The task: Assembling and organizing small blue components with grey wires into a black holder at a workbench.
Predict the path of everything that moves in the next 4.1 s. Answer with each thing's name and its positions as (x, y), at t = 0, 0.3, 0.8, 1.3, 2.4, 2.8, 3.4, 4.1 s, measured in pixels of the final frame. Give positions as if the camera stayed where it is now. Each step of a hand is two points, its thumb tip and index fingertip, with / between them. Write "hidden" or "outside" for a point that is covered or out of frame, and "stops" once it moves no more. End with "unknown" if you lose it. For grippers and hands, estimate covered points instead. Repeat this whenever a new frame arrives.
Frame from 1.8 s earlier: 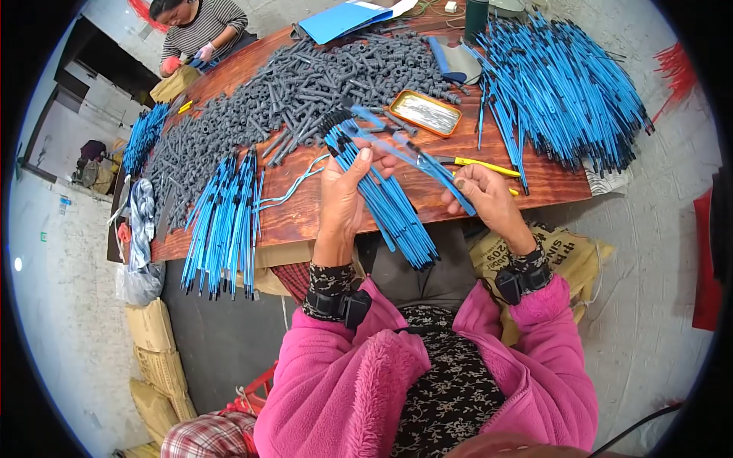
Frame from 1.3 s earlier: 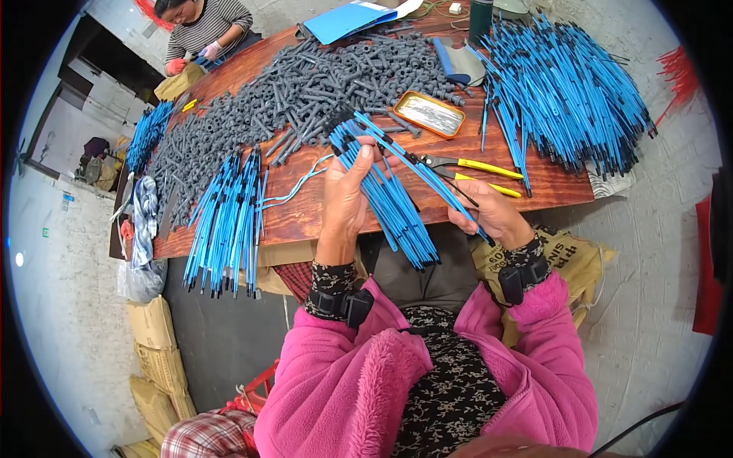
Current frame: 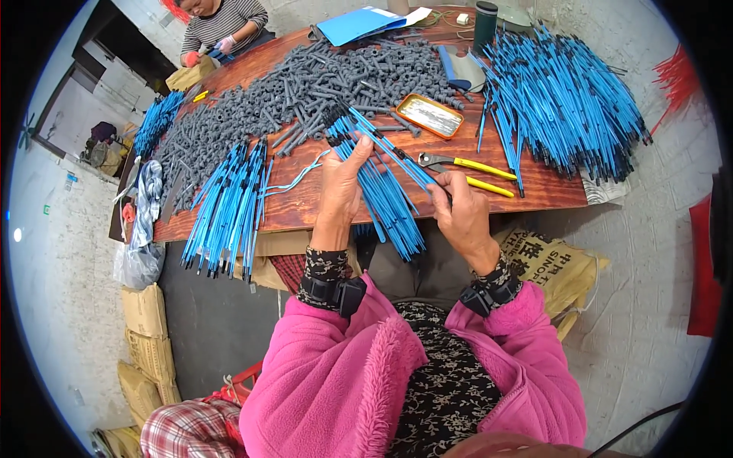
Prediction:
bundle of blue ribs with black tips: (376, 185) (376, 185) (385, 194) (384, 213) (379, 259) (383, 264) (378, 268) (387, 263)
a few blue ribs with black tips: (401, 158) (400, 160) (399, 191) hidden hidden hidden hidden hidden
left hand: (366, 138)/(369, 137) (370, 137)/(370, 138) (370, 151)/(373, 141) (398, 204)/(403, 186) (382, 235)/(388, 225) (388, 239)/(396, 230) (393, 251)/(397, 238) (403, 247)/(408, 236)
right hand: (435, 187)/(443, 182) (428, 190)/(436, 187) (416, 202)/(420, 201) (373, 251)/(367, 227) (370, 277)/(363, 264) (395, 261)/(389, 249) (397, 230)/(393, 211) (394, 226)/(387, 212)

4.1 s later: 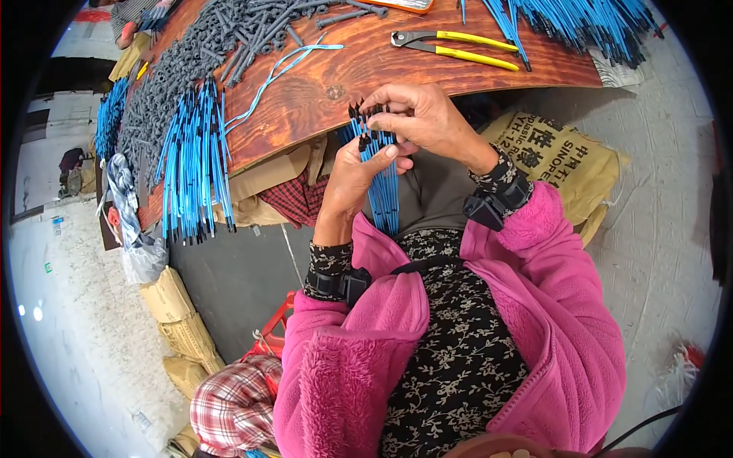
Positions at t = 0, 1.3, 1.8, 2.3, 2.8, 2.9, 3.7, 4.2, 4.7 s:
bundle of blue ribs with black tips: (379, 169) (374, 174) (367, 161) (362, 157) (356, 164) (359, 160) (357, 161) (355, 161) (360, 113)
thin metal wire: hidden hidden hidden hidden hidden hidden (365, 103) (369, 88) hidden
left hand: (395, 146)/(398, 132) (379, 142)/(387, 139) (373, 133)/(381, 126) (361, 132)/(369, 126) stops
right hand: (377, 122)/(364, 107) (357, 117)/(348, 114) outside outside (380, 6)/(374, 3) (385, 63)/(372, 61) (385, 100)/(363, 99) (392, 91)/(375, 85) (412, 62)/(400, 63)

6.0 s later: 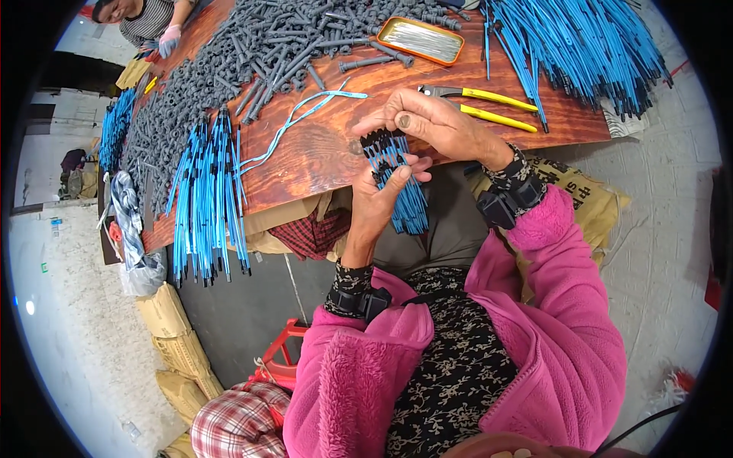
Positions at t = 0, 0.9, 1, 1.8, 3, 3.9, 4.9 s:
left hand: (407, 168)/(412, 157) (406, 163)/(409, 150) (406, 163)/(409, 150) (409, 163)/(411, 149) (409, 162)/(409, 141) (407, 163)/(411, 145) (377, 150)/(408, 144)
right hand: (397, 118)/(398, 125) (431, 130)/(408, 125) (430, 130)/(408, 125) (429, 126)/(406, 118) (423, 125)/(393, 119) (421, 128)/(390, 122) (416, 133)/(389, 126)

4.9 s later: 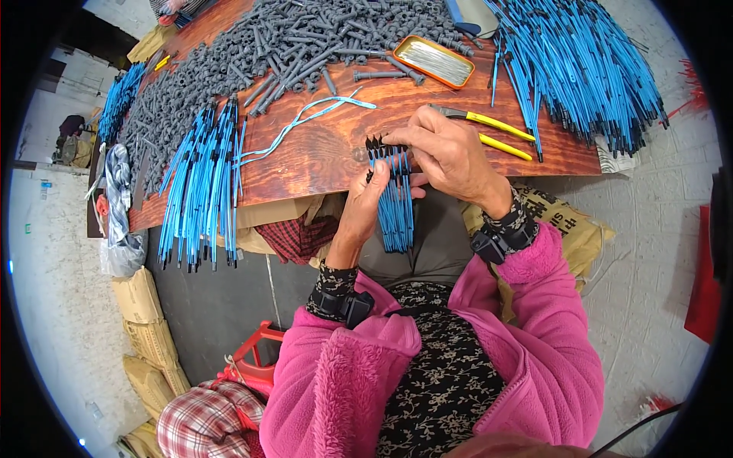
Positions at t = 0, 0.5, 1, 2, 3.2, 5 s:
left hand: (381, 159)/(410, 158) (384, 160)/(411, 162) (389, 165)/(410, 170) (409, 196)/(414, 189) (412, 189)/(418, 178) (410, 188)/(419, 178)
right hand: (421, 147)/(398, 137) (416, 149)/(396, 138) (413, 150)/(398, 142) (404, 172)/(400, 160) (432, 56)/(437, 56) (447, 152)/(432, 146)

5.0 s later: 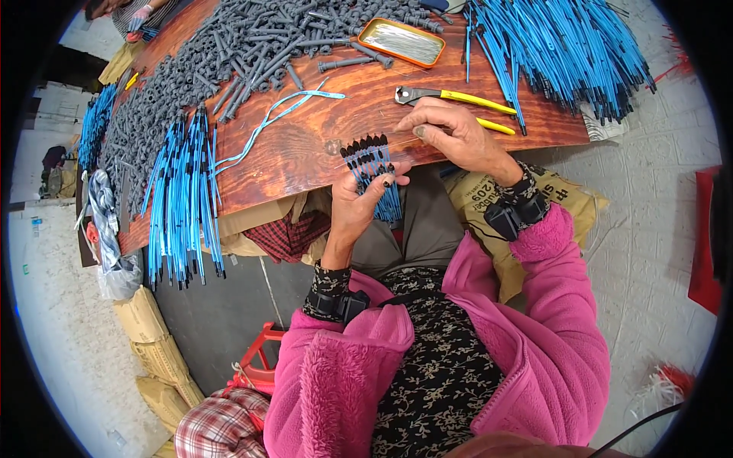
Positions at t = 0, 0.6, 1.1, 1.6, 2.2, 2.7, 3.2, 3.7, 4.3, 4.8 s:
right hand: (422, 135)/(405, 131) (426, 134)/(403, 126) (419, 134)/(397, 126) (413, 132)/(398, 126) (420, 134)/(399, 125) (415, 137)/(385, 130) (414, 138)/(385, 130) (406, 139)/(382, 130) (391, 145)/(369, 136) (387, 145)/(366, 137)

